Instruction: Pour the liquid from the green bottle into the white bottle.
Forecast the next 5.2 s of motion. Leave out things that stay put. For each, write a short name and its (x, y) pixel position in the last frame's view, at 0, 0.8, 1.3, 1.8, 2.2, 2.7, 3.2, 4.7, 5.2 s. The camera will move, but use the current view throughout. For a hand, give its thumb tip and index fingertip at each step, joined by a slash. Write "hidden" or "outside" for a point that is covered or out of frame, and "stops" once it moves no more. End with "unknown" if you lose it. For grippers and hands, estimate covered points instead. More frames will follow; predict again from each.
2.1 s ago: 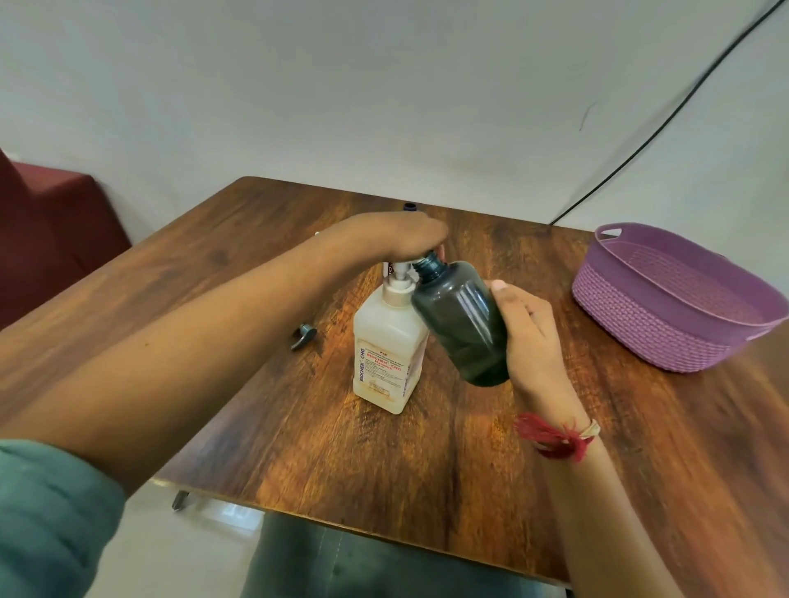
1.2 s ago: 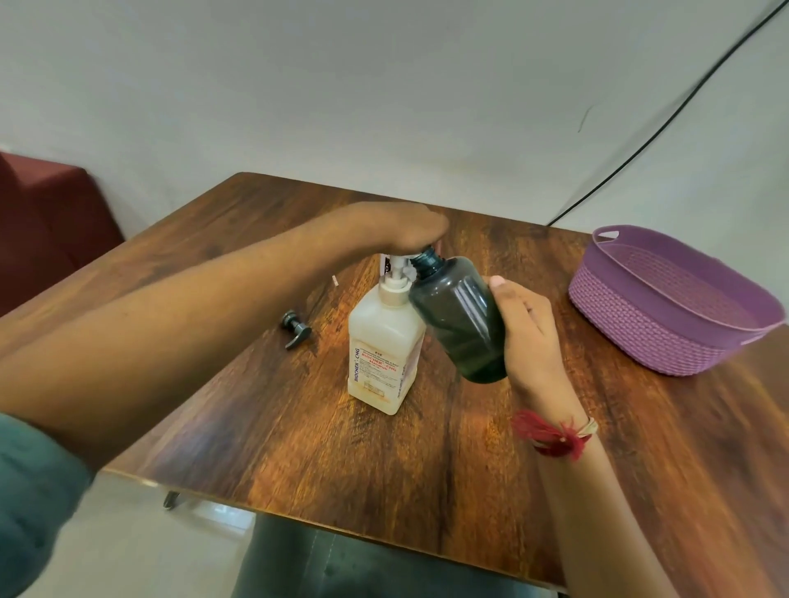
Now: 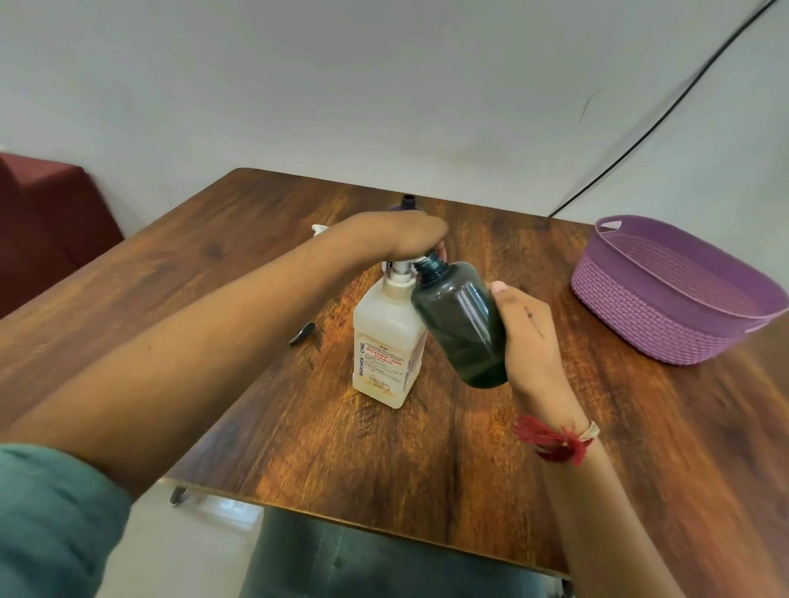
dark green translucent bottle: (462, 322) (458, 322) (463, 313) (450, 318) (446, 310) (445, 307) (444, 312) (447, 318) (448, 319)
left hand: (441, 233)/(441, 264) (441, 230)/(441, 260) (464, 193)/(443, 234) (403, 211)/(427, 217) (388, 220)/(409, 224) (405, 214)/(426, 263) (405, 223)/(421, 267) (398, 232)/(413, 276) (396, 235)/(414, 279)
right hand: (495, 279)/(464, 306) (493, 278)/(467, 311) (495, 270)/(473, 309) (484, 275)/(450, 307) (483, 275)/(450, 303) (482, 271)/(450, 298) (481, 273)/(452, 305) (482, 277)/(458, 318) (484, 279)/(460, 320)

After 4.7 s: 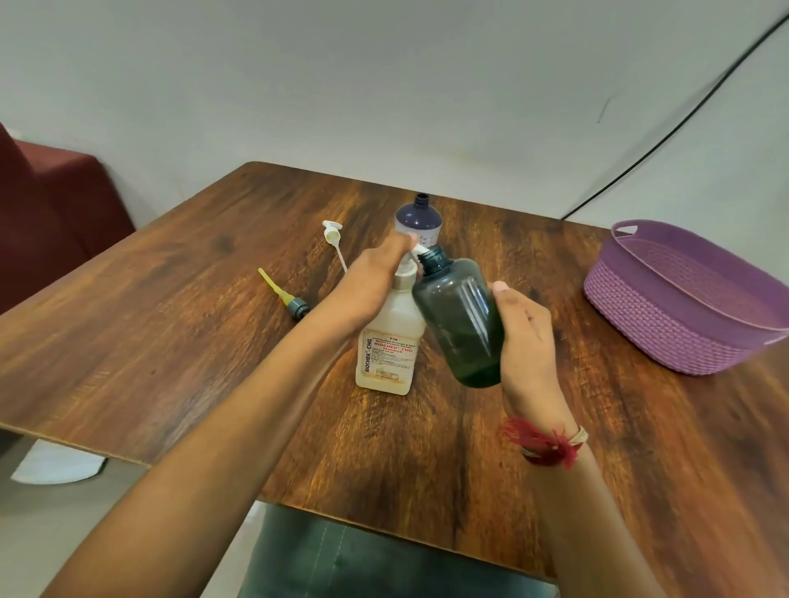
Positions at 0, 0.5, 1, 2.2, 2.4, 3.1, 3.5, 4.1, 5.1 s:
right hand: (499, 280)/(472, 320) (500, 281)/(474, 322) (503, 280)/(466, 305) (503, 279)/(473, 315) (497, 276)/(465, 312) (494, 282)/(469, 318) (498, 273)/(468, 308) (502, 280)/(471, 320) (503, 281)/(476, 316)

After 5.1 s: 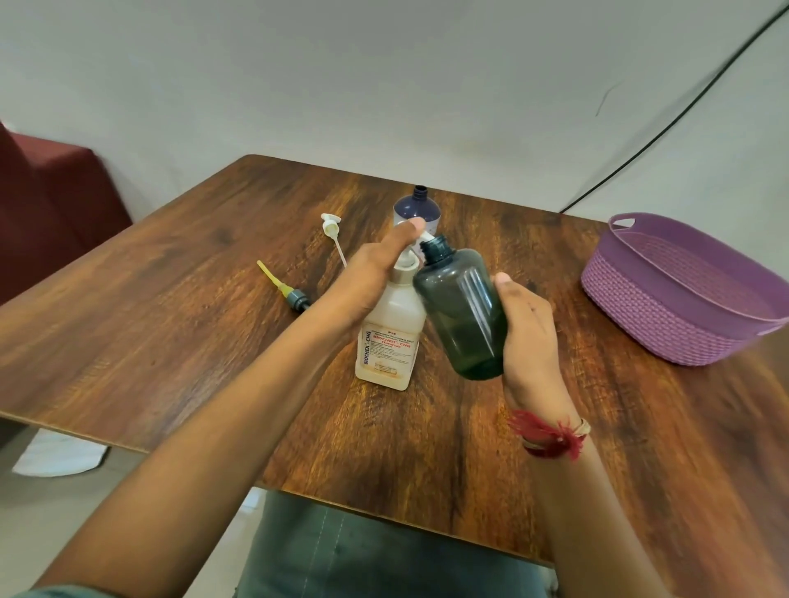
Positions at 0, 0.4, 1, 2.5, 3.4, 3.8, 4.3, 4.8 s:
left hand: (420, 221)/(438, 262) (421, 218)/(436, 260) (421, 225)/(438, 259) (449, 223)/(444, 251) (465, 205)/(450, 233) (437, 233)/(430, 253) (438, 234)/(432, 257) (442, 230)/(436, 252)

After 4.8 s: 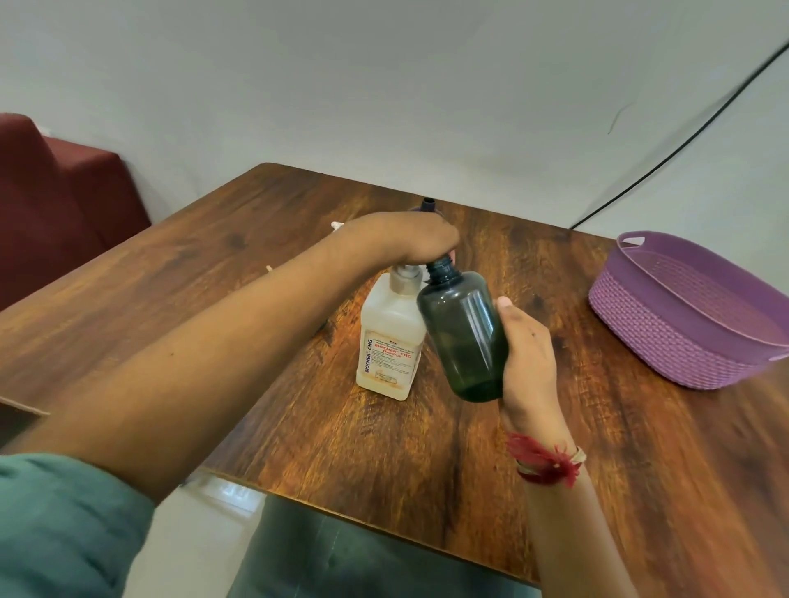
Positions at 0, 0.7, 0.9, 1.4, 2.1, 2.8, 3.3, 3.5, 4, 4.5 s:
left hand: (448, 242)/(442, 263) (445, 254)/(441, 275) (451, 237)/(451, 256) (456, 234)/(446, 256) (461, 239)/(454, 261) (461, 244)/(454, 272) (462, 245)/(460, 269) (464, 241)/(456, 264) (461, 248)/(457, 270) (455, 249)/(447, 269)

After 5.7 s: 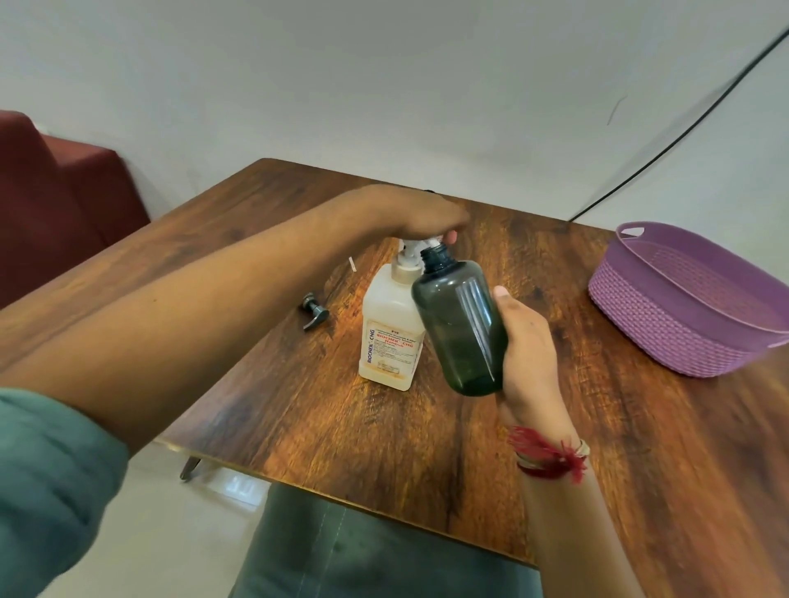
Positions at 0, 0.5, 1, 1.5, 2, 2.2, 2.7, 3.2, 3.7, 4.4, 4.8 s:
left hand: (466, 218)/(457, 240) (472, 221)/(464, 252) (467, 220)/(462, 250) (465, 225)/(459, 253) (461, 238)/(450, 268) (465, 229)/(460, 258) (459, 230)/(449, 251) (459, 242)/(450, 260) (463, 240)/(456, 268) (472, 220)/(462, 261) (468, 237)/(461, 269)

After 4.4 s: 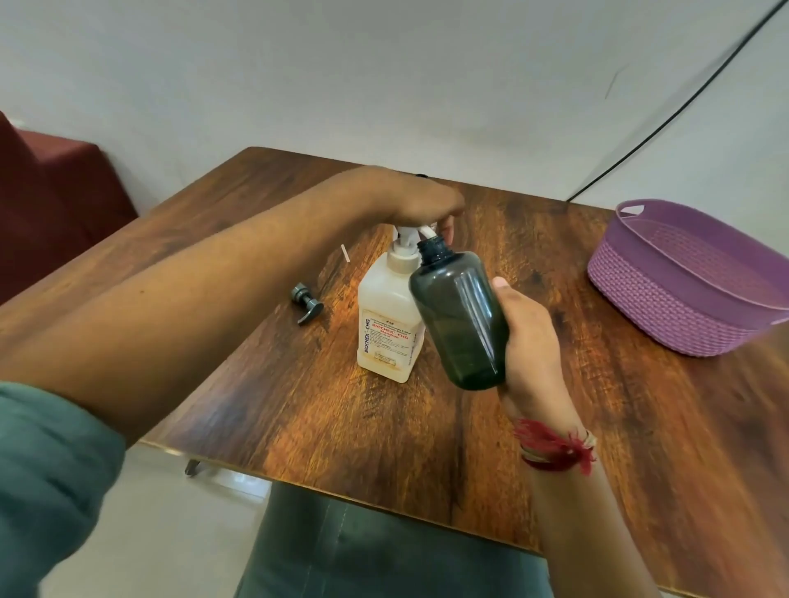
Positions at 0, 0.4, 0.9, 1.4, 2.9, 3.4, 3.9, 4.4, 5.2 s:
left hand: (462, 205)/(453, 248) (458, 223)/(453, 256) (454, 220)/(449, 254) (446, 225)/(435, 248) (445, 221)/(441, 248) (445, 217)/(440, 237) (442, 215)/(434, 239) (437, 216)/(431, 241) (455, 195)/(445, 224)
right hand: (495, 276)/(461, 308) (489, 277)/(466, 308) (485, 280)/(458, 307) (485, 276)/(465, 309) (485, 274)/(451, 306) (488, 282)/(455, 302) (486, 276)/(454, 307) (483, 274)/(450, 303) (494, 271)/(463, 291)

